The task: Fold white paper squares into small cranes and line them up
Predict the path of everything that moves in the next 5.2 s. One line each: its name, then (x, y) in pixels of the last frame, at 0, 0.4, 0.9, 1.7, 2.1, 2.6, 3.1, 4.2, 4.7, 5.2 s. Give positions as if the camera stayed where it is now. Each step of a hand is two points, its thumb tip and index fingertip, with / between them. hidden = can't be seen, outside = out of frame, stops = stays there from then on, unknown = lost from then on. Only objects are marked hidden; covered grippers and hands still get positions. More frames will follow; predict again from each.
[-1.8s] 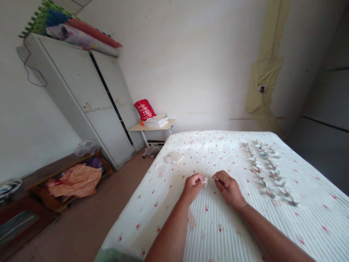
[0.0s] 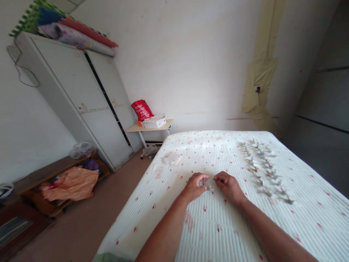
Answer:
left hand: (204, 188)/(209, 178) (204, 192)/(207, 193) stops
right hand: (219, 182)/(215, 182) (216, 188)/(212, 191) (213, 189)/(210, 194) (214, 193)/(209, 196) (217, 190)/(211, 189) (212, 188)/(211, 191) (213, 188)/(210, 190) (211, 188)/(210, 190) stops

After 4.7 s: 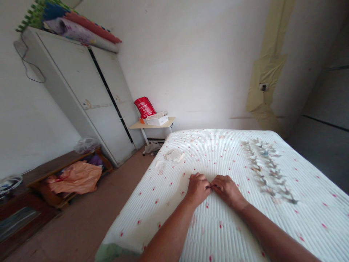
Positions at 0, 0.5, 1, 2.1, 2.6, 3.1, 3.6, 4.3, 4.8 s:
right hand: (212, 184)/(213, 189) (211, 184)/(213, 189) (219, 178)/(216, 181) (212, 185)/(213, 189) (212, 182)/(213, 188) (219, 183)/(216, 183) (213, 186)/(212, 188) (215, 188)/(213, 186) (223, 185)/(218, 187)

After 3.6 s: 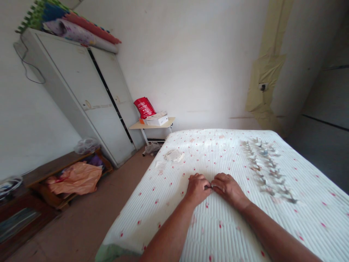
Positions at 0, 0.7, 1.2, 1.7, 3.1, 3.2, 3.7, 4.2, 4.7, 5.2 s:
left hand: (211, 190)/(210, 189) (211, 191)/(210, 189) (208, 188)/(210, 189) (206, 189)/(210, 190) (206, 187)/(209, 188) (207, 186)/(209, 188) (208, 188)/(211, 191) (204, 188)/(211, 187) (197, 185)/(201, 183) (207, 193)/(207, 186)
right hand: (213, 185)/(212, 188) (215, 187)/(213, 186) (223, 185)/(218, 187) (216, 191)/(213, 193) (216, 190)/(212, 192) (217, 190)/(212, 192) (215, 191)/(212, 193) (217, 189)/(212, 191) (221, 182)/(216, 184) (228, 189)/(223, 191)

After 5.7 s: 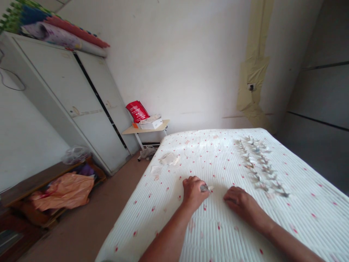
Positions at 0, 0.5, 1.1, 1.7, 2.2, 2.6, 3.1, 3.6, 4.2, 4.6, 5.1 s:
left hand: (209, 193)/(206, 188) (209, 192)/(207, 186) (208, 189)/(208, 186) (206, 194)/(207, 184) (201, 194)/(203, 187) (202, 194)/(203, 188) (202, 195)/(205, 190) (208, 195)/(209, 194) (206, 195)/(209, 194) (204, 194)/(207, 192) (198, 190)/(201, 191)
right hand: (228, 199)/(227, 207) (226, 196)/(224, 202) (229, 198)/(222, 197) (226, 194)/(220, 191) (214, 191)/(217, 190) (212, 188)/(216, 190) (217, 190)/(218, 193) (215, 190)/(216, 192) (222, 194)/(216, 191) (219, 190)/(217, 188) (214, 188)/(217, 190)

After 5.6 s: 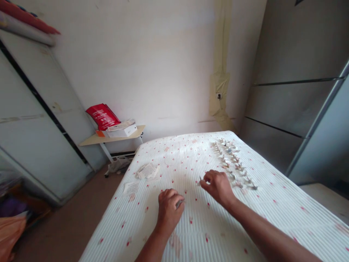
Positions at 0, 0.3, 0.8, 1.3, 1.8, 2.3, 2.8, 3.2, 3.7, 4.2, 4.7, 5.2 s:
small white paper crane: (201, 182) (240, 150) (240, 151) (239, 152) (238, 153) (241, 152) (238, 153) stops
left hand: (182, 203)/(184, 203) (181, 204)/(184, 203) (181, 206)/(182, 205) (180, 207)/(181, 207) (180, 207)/(181, 208) (181, 206)/(181, 207) (180, 206)/(180, 207) (181, 206)/(181, 207) (181, 206)/(181, 207) (181, 205)/(181, 206) (175, 196)/(176, 198) (170, 193)/(173, 193)
right hand: (204, 180)/(206, 184) (243, 152)/(246, 155) (242, 153)/(246, 156) (241, 154)/(244, 157) (241, 155)/(243, 158) (246, 157)/(245, 156) (242, 157)/(244, 159) (240, 155)/(242, 157) (240, 156)/(242, 157) unknown

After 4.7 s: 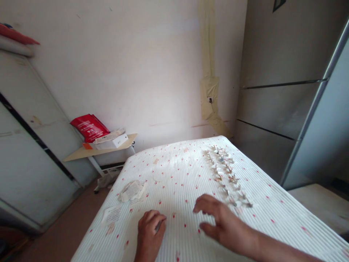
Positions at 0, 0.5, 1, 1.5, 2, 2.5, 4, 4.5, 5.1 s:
white paper square: hidden hidden hidden hidden (133, 191) (164, 221) (169, 232) (170, 238) (168, 232)
left hand: (163, 220)/(165, 221) (157, 216)/(161, 217) (153, 216)/(159, 210) (138, 195)/(137, 189) (128, 189)/(129, 190) (156, 210)/(155, 215) (157, 242)/(164, 230) (167, 256)/(167, 251) (160, 249)/(163, 257)
right hand: (205, 222)/(198, 212) outside/(164, 237) (173, 255)/(163, 236) (174, 254)/(164, 236) (168, 261)/(164, 237) (177, 227)/(173, 232) unknown

